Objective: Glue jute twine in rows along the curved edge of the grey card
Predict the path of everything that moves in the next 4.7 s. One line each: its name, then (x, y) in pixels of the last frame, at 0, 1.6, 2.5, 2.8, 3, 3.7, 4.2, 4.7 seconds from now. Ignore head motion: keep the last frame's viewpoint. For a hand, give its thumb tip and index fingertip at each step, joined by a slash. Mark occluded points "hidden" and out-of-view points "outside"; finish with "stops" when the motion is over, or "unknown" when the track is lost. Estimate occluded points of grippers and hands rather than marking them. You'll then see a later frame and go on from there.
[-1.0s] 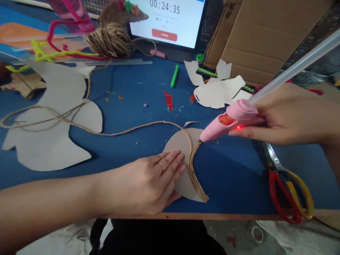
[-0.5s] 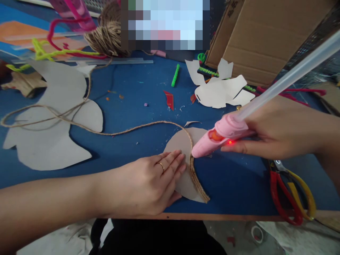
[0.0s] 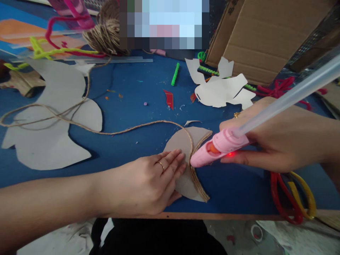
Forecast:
pink hot glue gun: (220, 146) (249, 112) stops
jute twine strand: (154, 123) (154, 123) (194, 146) (197, 148) (198, 148) (202, 142) (199, 146) (202, 143)
left hand: (182, 190)/(187, 167) (184, 198)/(189, 169) (190, 135)/(188, 138) (200, 135)/(203, 137) (202, 135)/(207, 137) (208, 133)/(202, 132) (212, 133)/(204, 132) (214, 127)/(208, 131)
right hand: (223, 160)/(244, 142) (244, 120)/(245, 125) (199, 189)/(202, 183) (200, 190)/(200, 183) (200, 189)/(199, 180) (197, 187)/(194, 177) stops

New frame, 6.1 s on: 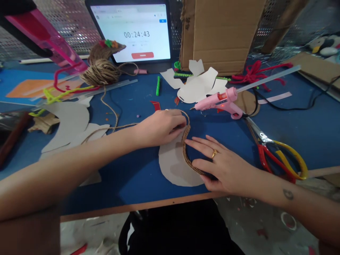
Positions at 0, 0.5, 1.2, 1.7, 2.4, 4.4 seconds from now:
pink hot glue gun: (219, 101) (219, 101) (219, 101) (219, 101) (219, 101) (211, 98)
grey crescent-shaped card: (176, 161) (187, 170) (181, 169) (180, 169) (180, 170) (180, 173)
jute twine strand: (186, 117) (143, 109) (145, 107) (142, 108) (140, 109) (138, 107)
left hand: (183, 128)/(184, 129) (166, 153)/(166, 152) (178, 146)/(179, 149) (173, 138)/(176, 140) (169, 142)/(178, 140) (171, 172)/(180, 147)
right hand: (203, 171)/(197, 169) (214, 153)/(207, 152) (190, 159)/(195, 162) (191, 158)/(194, 162) (194, 173)/(187, 156) (210, 108)/(214, 106)

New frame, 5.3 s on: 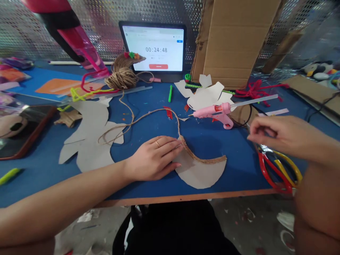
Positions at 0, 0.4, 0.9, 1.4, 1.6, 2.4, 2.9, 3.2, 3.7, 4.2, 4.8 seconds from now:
pink hot glue gun: (216, 111) (216, 111) (216, 111) (216, 111) (216, 111) (216, 111) (216, 111) (216, 111) (215, 111) (224, 99) (233, 96)
jute twine strand: (157, 110) (157, 110) (157, 110) (157, 110) (157, 110) (152, 109) (149, 110) (148, 110) (147, 111) (146, 112) (161, 117)
left hand: (179, 164)/(184, 148) (181, 159)/(183, 145) (180, 159)/(183, 145) (179, 159)/(183, 146) (177, 150)/(179, 143) (174, 133)/(176, 134) (173, 140)/(173, 141) (175, 143)/(174, 142) (179, 153)/(174, 144) (178, 153)/(176, 146) (193, 199)/(198, 180)
right hand: (244, 139)/(252, 138) (197, 176)/(189, 156) (191, 169)/(184, 150) (192, 169)/(183, 150) (193, 166)/(184, 150) (194, 168)/(185, 152) (195, 167)/(186, 153) (215, 152)/(214, 152) (217, 123)/(222, 118) (224, 116)/(226, 116) (229, 113)/(233, 115)

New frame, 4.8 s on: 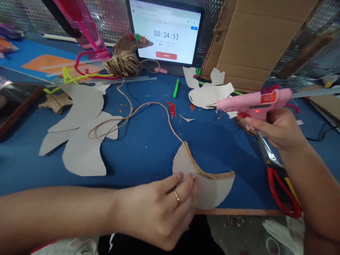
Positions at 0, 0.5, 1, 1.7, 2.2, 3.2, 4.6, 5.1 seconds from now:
pink hot glue gun: (258, 101) (266, 109) (256, 118) (254, 124) (252, 124) (249, 122) (247, 120) (258, 115)
grey crescent-shaped card: (202, 187) (194, 176) (195, 171) (190, 171) stops
left hand: (192, 217)/(199, 194) (211, 217)/(220, 197) (181, 192)/(190, 190) (208, 149)/(207, 131) (208, 146)/(202, 134) (208, 147)/(202, 133) (209, 147)/(203, 133) (209, 147)/(204, 131)
right hand: (244, 121)/(248, 122) (247, 125)/(250, 127) (244, 132)/(246, 129) (248, 135)/(248, 133) (247, 136)/(249, 134) (246, 132)/(259, 133) (244, 131)/(271, 129) unknown

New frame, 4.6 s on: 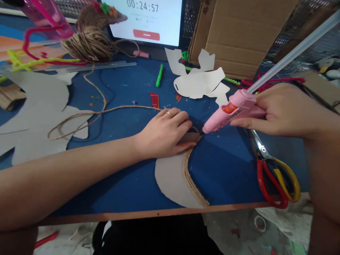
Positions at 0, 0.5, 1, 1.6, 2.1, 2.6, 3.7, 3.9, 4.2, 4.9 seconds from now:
pink hot glue gun: (232, 111) (244, 105) (257, 99) (249, 101) stops
jute twine strand: (140, 107) (140, 107) (142, 108) (148, 112) (149, 112) (150, 111) (152, 113) stops
left hand: (194, 143)/(189, 128) (194, 143)/(190, 125) (195, 145)/(196, 136) (194, 145)/(199, 137) (194, 145)/(199, 139) (195, 145)/(200, 139) stops

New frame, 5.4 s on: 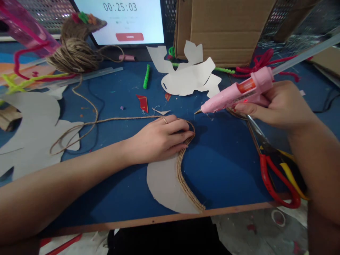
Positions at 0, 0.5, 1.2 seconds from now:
pink hot glue gun: (242, 91) (242, 91) (259, 85)
left hand: (187, 145)/(193, 137) (187, 145)/(194, 135) (180, 140)/(178, 142)
right hand: (235, 108)/(242, 107) (234, 108)/(242, 107) (248, 104)/(252, 108)

